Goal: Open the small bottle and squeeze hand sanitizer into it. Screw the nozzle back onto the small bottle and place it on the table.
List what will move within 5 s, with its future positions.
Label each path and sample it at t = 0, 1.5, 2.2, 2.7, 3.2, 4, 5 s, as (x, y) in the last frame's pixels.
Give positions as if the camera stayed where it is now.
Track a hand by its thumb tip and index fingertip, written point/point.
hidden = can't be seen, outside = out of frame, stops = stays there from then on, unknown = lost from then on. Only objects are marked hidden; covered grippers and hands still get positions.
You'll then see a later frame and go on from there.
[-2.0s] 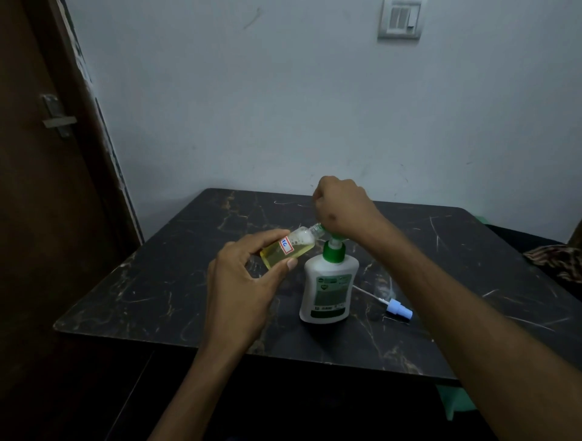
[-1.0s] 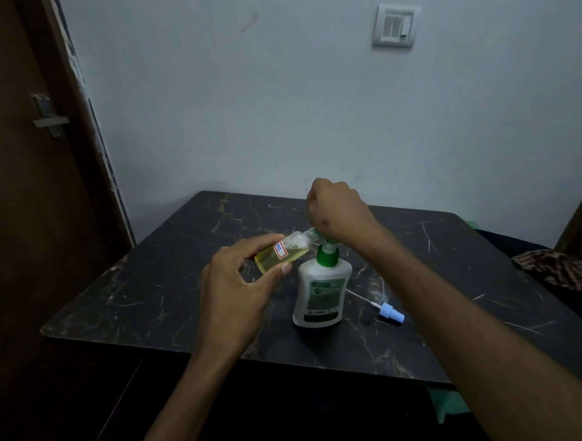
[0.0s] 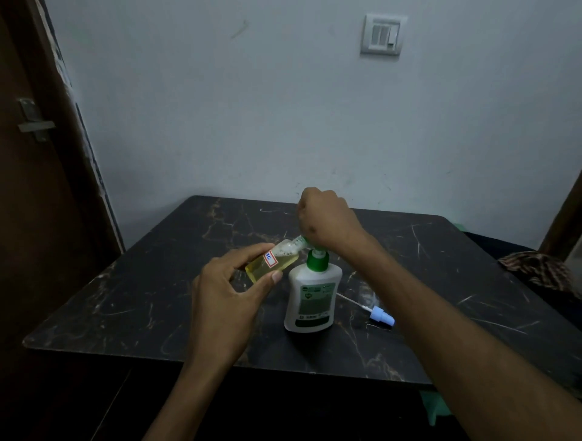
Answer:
small labeled bottle of yellow liquid: (273, 259) (273, 260) (274, 262) (272, 267) (272, 277) (308, 354) (377, 326)
blue spray nozzle with tube: (380, 316) (380, 316) (380, 316) (380, 316) (380, 316) (380, 316) (465, 282)
left hand: (276, 275)/(274, 246) (277, 275)/(276, 247) (278, 275)/(278, 251) (278, 281)/(278, 261) (276, 295)/(272, 278) (327, 378)/(303, 344) (385, 340)/(379, 324)
right hand: (303, 213)/(304, 208) (303, 208)/(305, 210) (306, 210)/(307, 210) (304, 203)/(305, 208) (305, 200)/(303, 207) (388, 323)/(395, 314) (467, 292)/(461, 278)

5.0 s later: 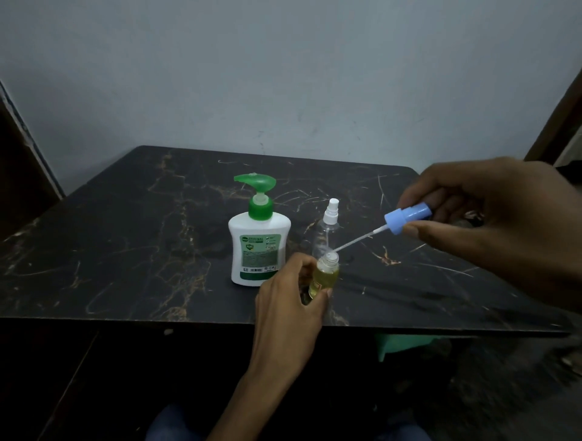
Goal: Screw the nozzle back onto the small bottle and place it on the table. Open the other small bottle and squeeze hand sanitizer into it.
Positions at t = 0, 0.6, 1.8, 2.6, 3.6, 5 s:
small labeled bottle of yellow liquid: (325, 275) (323, 275) (313, 277) (286, 261) (295, 236) (268, 231)
blue spray nozzle with tube: (400, 218) (345, 236) (322, 241) (286, 232) (299, 212) (288, 211)
small clear plastic bottle: (326, 238) (326, 238) hidden hidden (325, 241) (259, 309)
white spray nozzle with tube: (332, 212) (332, 212) (332, 212) hidden (332, 212) (267, 268)
white sanitizer bottle with green pump: (259, 246) (259, 246) (259, 246) (225, 235) stops
left hand: (332, 288)/(326, 273) (329, 289)/(324, 270) (322, 278)/(321, 253) (290, 266)/(291, 256) (300, 246)/(296, 228) (273, 310)/(275, 300)
right hand: (407, 232)/(402, 217) (353, 238)/(346, 233) (304, 253)/(321, 244) (287, 241)/(292, 238) (325, 225)/(333, 217) (272, 276)/(255, 280)

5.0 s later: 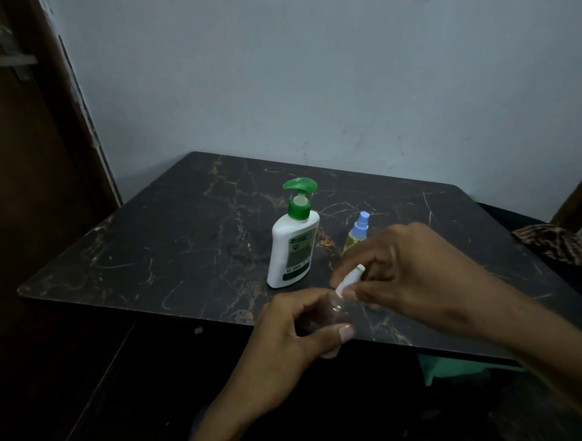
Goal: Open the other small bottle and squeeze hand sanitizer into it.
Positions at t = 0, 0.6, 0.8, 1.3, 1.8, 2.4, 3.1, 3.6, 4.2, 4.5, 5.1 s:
small clear plastic bottle: (329, 320) (335, 321) (335, 334) (332, 332) (267, 302) (251, 261) (269, 264) (256, 220) (259, 204) stops
white spray nozzle with tube: (349, 281) (360, 282) (352, 301) (371, 281) (363, 269) (350, 268) (338, 267) stops
left hand: (349, 323)/(348, 313) (346, 327)/(350, 311) (345, 339)/(355, 323) (342, 340)/(351, 317) (276, 311)/(285, 286) (261, 266)/(262, 251) (284, 271)/(280, 259) (271, 226)/(268, 203) (276, 213)/(266, 185) (275, 212)/(266, 178) (278, 214)/(262, 184)
right hand: (354, 290)/(341, 292) (369, 296)/(349, 296) (377, 312)/(361, 321) (356, 299)/(356, 294) (344, 272)/(353, 261) (336, 279)/(326, 268) (298, 234)/(306, 198) (326, 116)/(325, 119) (317, 137)/(309, 143) (313, 151)/(311, 147) (305, 148)/(306, 145)

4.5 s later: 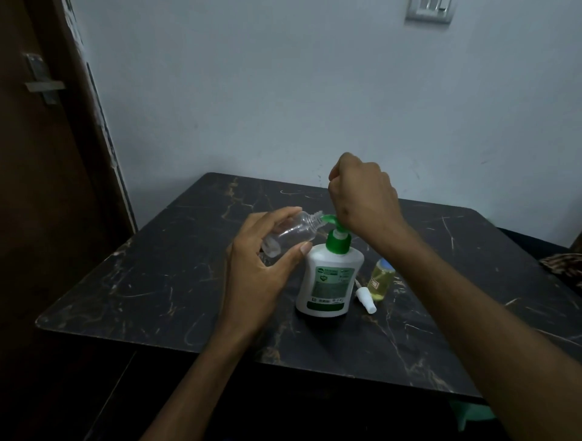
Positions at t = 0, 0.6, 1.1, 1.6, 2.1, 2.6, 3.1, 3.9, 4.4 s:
left hand: (306, 244)/(297, 208) (309, 246)/(293, 215) (309, 248)/(296, 218) (309, 248)/(296, 213) (310, 247)/(296, 212) (297, 255)/(287, 211) (298, 256)/(282, 216) (283, 252)/(274, 215) (284, 251)/(276, 215)
right hand: (342, 180)/(339, 176) (334, 177)/(335, 174) (333, 188)/(333, 178) (333, 182)/(332, 175) (334, 181)/(333, 172) (331, 185)/(332, 178) (331, 181)/(330, 179) (331, 184)/(328, 183) (332, 176)/(330, 175)

